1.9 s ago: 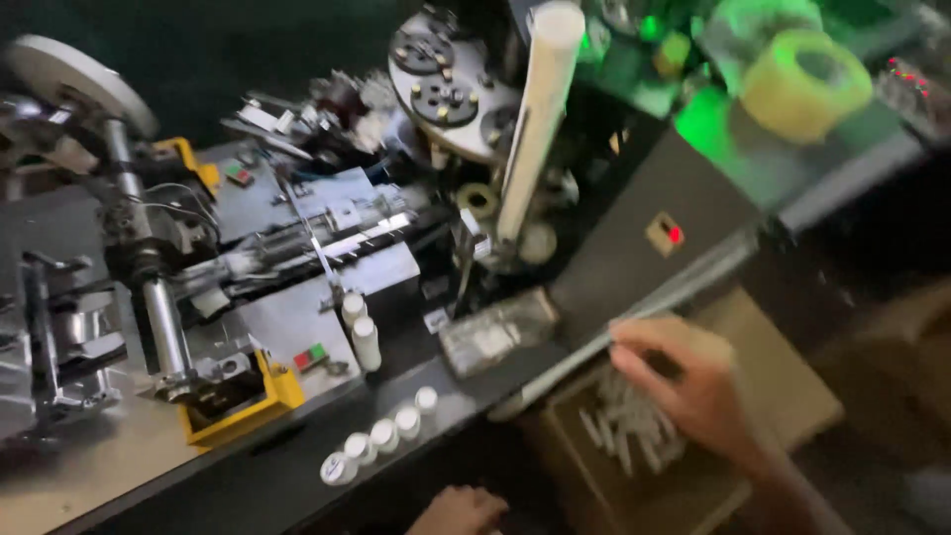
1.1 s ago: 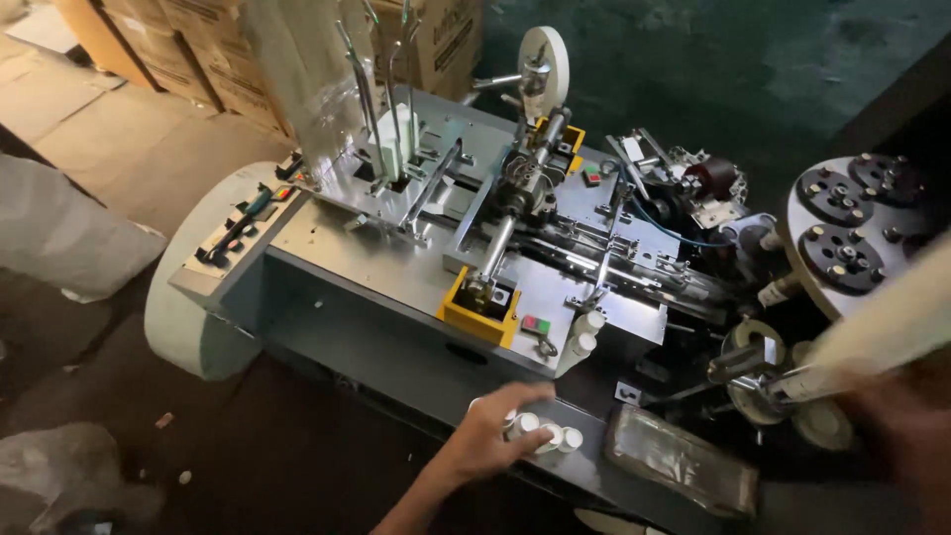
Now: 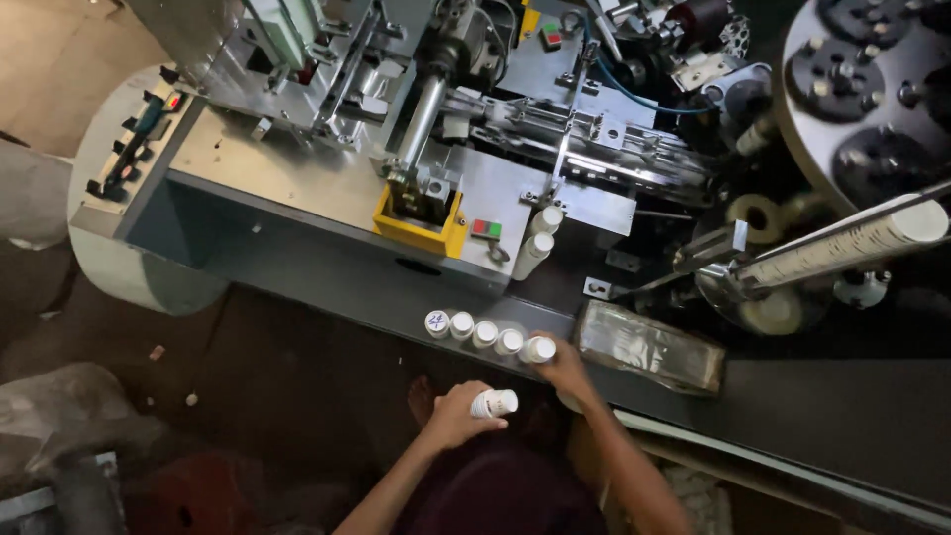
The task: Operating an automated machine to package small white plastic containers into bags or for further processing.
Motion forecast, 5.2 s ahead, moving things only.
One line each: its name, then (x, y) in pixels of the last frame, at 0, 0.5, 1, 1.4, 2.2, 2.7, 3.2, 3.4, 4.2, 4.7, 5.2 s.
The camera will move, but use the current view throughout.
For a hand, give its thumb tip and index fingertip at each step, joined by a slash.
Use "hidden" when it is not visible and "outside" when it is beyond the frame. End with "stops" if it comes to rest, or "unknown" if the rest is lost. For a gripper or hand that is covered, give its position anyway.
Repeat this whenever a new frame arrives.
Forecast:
stack of white paper cups: (493, 403) (518, 399) (511, 387) (550, 384) (559, 358) stops
clear plastic bag: hidden hidden hidden hidden hidden hidden (648, 343) (651, 348) (576, 375) (563, 407) (546, 378)
left hand: (504, 426)/(492, 398) (527, 424)/(523, 391) (526, 409)/(515, 383) (523, 409)/(529, 364) (527, 420)/(532, 379) (531, 338)/(537, 303) (542, 245)/(536, 216) (547, 257)/(541, 220) (568, 352)/(559, 368) (575, 382)/(568, 384) (534, 367)/(537, 367)
right hand: (528, 362)/(531, 334) (521, 363)/(530, 326) (541, 358)/(551, 333) (528, 407)/(539, 385) (540, 405)/(552, 383) (557, 367)/(566, 344) (620, 336)/(624, 343) (636, 342)/(637, 346) (594, 380)/(596, 361) (574, 410)/(570, 406) (571, 355)/(561, 350)

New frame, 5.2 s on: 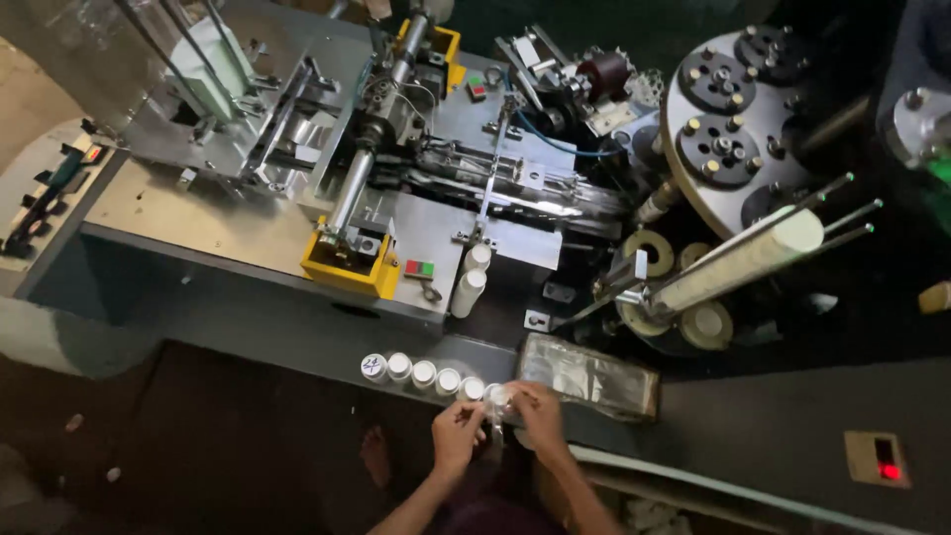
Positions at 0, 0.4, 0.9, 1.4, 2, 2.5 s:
stack of white paper cups: (498, 398) (491, 402) (498, 424) (510, 438) hidden hidden
clear plastic bag: (495, 421) (491, 411) (496, 415) (513, 432) hidden hidden
left hand: (482, 410)/(485, 410) (478, 405)/(475, 410) (480, 404)/(476, 407) (505, 445)/(500, 446) (478, 426)/(476, 413) (494, 450)/(491, 429)
right hand: (516, 395)/(507, 391) (502, 390)/(502, 384) (502, 421)/(505, 409) (516, 426)/(510, 417) (563, 453)/(563, 443) (550, 376)/(556, 379)

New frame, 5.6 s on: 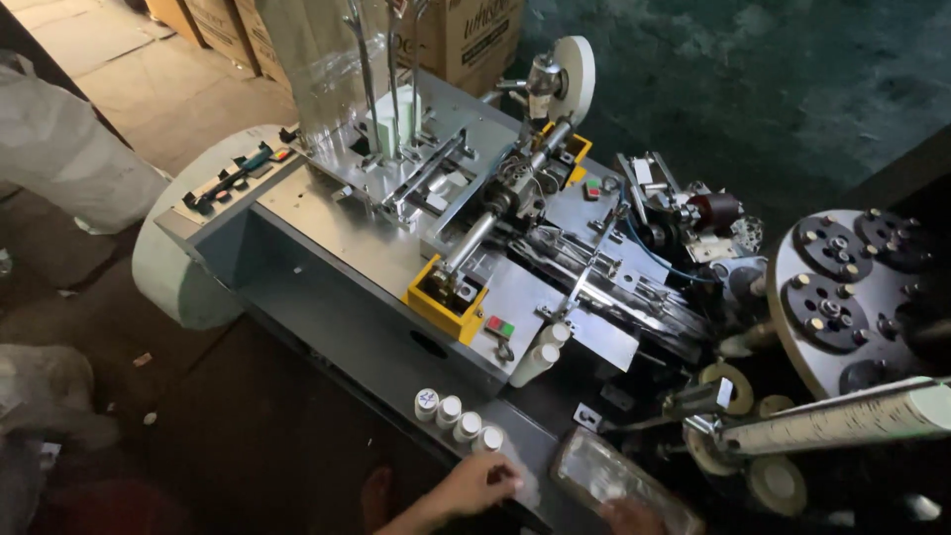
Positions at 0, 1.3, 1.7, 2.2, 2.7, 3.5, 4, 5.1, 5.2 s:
short stack of white paper cups: (489, 441) (489, 441) (489, 441) (489, 441) (504, 482) (559, 524) hidden hidden hidden
clear plastic bag: (617, 487) (542, 471) (521, 474) (519, 487) (503, 474) (556, 526) hidden hidden hidden
clear plastic bag: hidden hidden hidden hidden hidden (651, 503) (624, 499) (529, 471) (525, 476)
left hand: (523, 493)/(519, 488) (533, 443)/(529, 461) (527, 439)/(520, 451) (495, 457)/(501, 459) (483, 474)/(478, 476) (553, 500)/(548, 496) (524, 510)/(520, 506) (514, 445)/(511, 468) (524, 444)/(512, 467)
right hand: (609, 498)/(614, 492) (551, 474)/(555, 453) (534, 489)/(527, 475) (536, 456)/(526, 462) (514, 487)/(514, 477) (539, 515)/(546, 486) (604, 495)/(615, 494) (572, 476)/(563, 454) (547, 486)/(532, 470)

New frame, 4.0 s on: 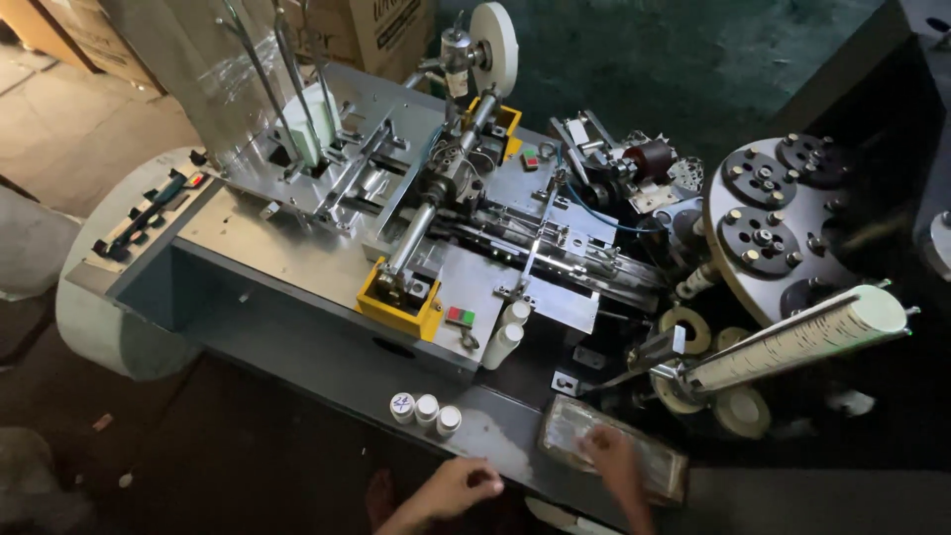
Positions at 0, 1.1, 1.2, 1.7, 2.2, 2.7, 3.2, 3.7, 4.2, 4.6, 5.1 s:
short stack of white paper cups: (447, 421) (447, 421) (447, 421) (447, 421) (477, 455) (545, 483) (566, 524) hidden hidden hidden hidden
clear plastic bag: (597, 447) (495, 451) (493, 456) (478, 482) (477, 445) (545, 483) (565, 525) hidden hidden hidden hidden
clear plastic bag: hidden hidden hidden hidden hidden hidden (618, 429) (613, 431) (509, 432) (472, 429) (447, 465)
left hand: (501, 486)/(498, 481) (479, 428)/(480, 450) (488, 425)/(481, 449) (453, 447)/(456, 450) (453, 446)/(449, 447) (498, 431)/(518, 442) (533, 480)/(528, 474) (509, 509)/(506, 491) (497, 423)/(489, 434) (458, 409)/(456, 432) (443, 443)/(447, 454)
right hand: (579, 447)/(589, 444) (541, 442)/(528, 424) (519, 458)/(501, 446) (499, 431)/(492, 442) (488, 449)/(489, 445) (511, 437)/(502, 439) (548, 520)/(545, 485) (584, 426)/(601, 433) (524, 435)/(527, 425) (512, 424)/(502, 411) (478, 428)/(475, 440)

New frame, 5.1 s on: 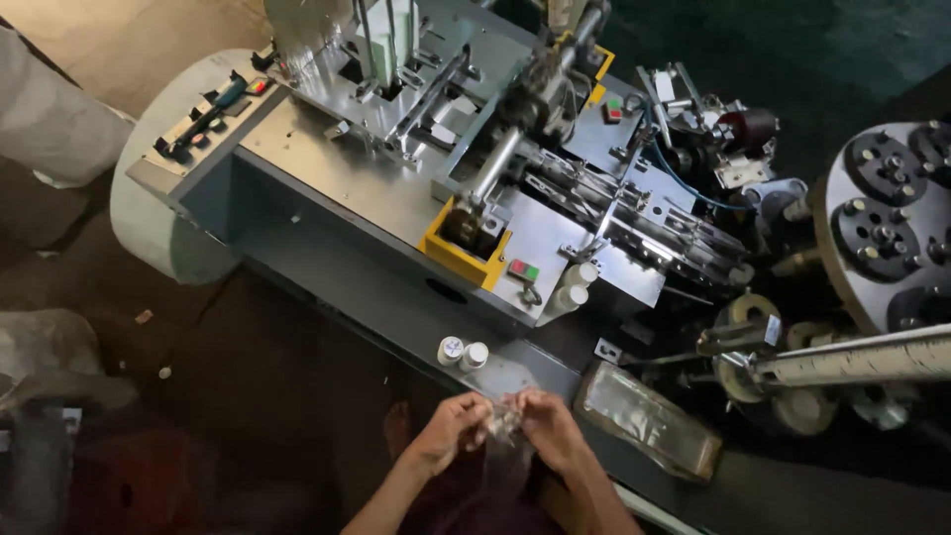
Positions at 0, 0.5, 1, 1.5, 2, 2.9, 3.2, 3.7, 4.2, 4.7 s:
short stack of white paper cups: (474, 357) (484, 389) (544, 435) (593, 484) hidden hidden hidden hidden hidden hidden
long stack of white paper cups: (859, 361) (859, 361) (859, 361) (859, 361) (915, 363) (495, 412) (635, 430) (591, 413) (459, 403) (471, 403)
short stack of white paper cups: hidden hidden hidden hidden hidden hidden hidden hidden (513, 374) (491, 359)
clear plastic bag: (505, 441) (485, 396) (559, 444) (625, 503) hidden hidden hidden hidden hidden hidden
left hand: (489, 409)/(491, 421) (468, 385)/(465, 386) (507, 395)/(519, 404) (576, 469)/(571, 465) (568, 477)/(574, 464) (499, 345)/(488, 245) (525, 434)/(533, 383) (528, 443)/(525, 404) (462, 426)/(457, 402) (470, 423)/(467, 403)
right hand: (525, 400)/(520, 411) (497, 382)/(497, 378) (534, 410)/(530, 402) (579, 500)/(598, 472) (804, 408)/(855, 393) (587, 490)/(599, 444) (776, 401)/(758, 390) (529, 430)/(546, 399) (498, 384)/(513, 361) (482, 372)/(494, 342)

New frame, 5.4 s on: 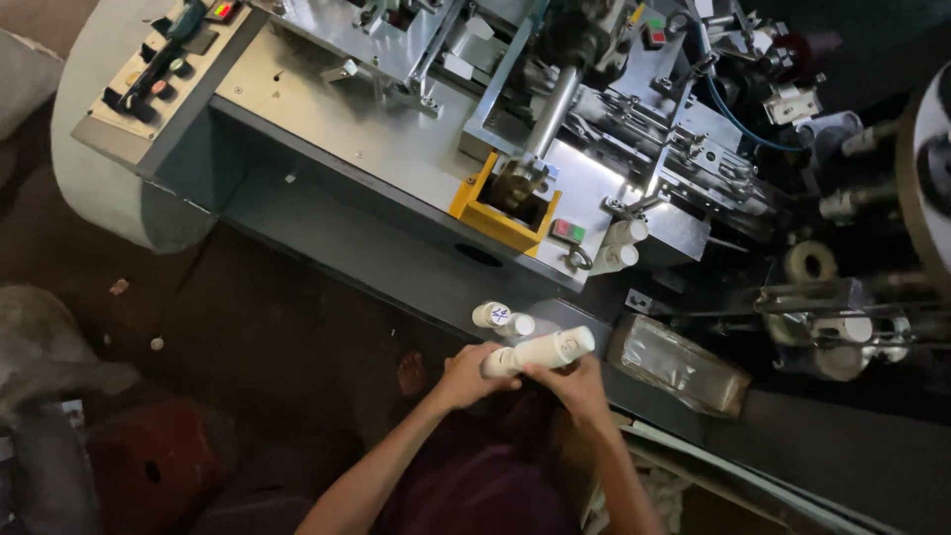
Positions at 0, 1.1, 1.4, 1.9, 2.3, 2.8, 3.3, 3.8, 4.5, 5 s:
long stack of white paper cups: (538, 352) (502, 377) (516, 375) (654, 285) (651, 273) hidden hidden hidden hidden hidden
stack of white paper cups: (614, 259) (614, 259) (614, 259) (614, 259) (614, 259) (619, 266) (623, 409) (635, 400) (543, 392) (546, 388)
left hand: (519, 388)/(509, 354) (508, 399)/(502, 369) (516, 398)/(516, 365) (549, 421)/(550, 381) (589, 416)/(587, 384) (593, 417)/(589, 385) (562, 384)/(590, 353) (593, 420)/(589, 389) (555, 416)/(546, 383) (561, 412)/(552, 381)
right hand: (531, 367)/(541, 341) (525, 349)/(552, 329) (535, 388)/(541, 367) (628, 287)/(656, 271) (625, 273)/(647, 260) (609, 281)/(626, 264) (639, 436)/(643, 406) (604, 420)/(615, 395) (559, 355)/(569, 320) (571, 357)/(586, 331)

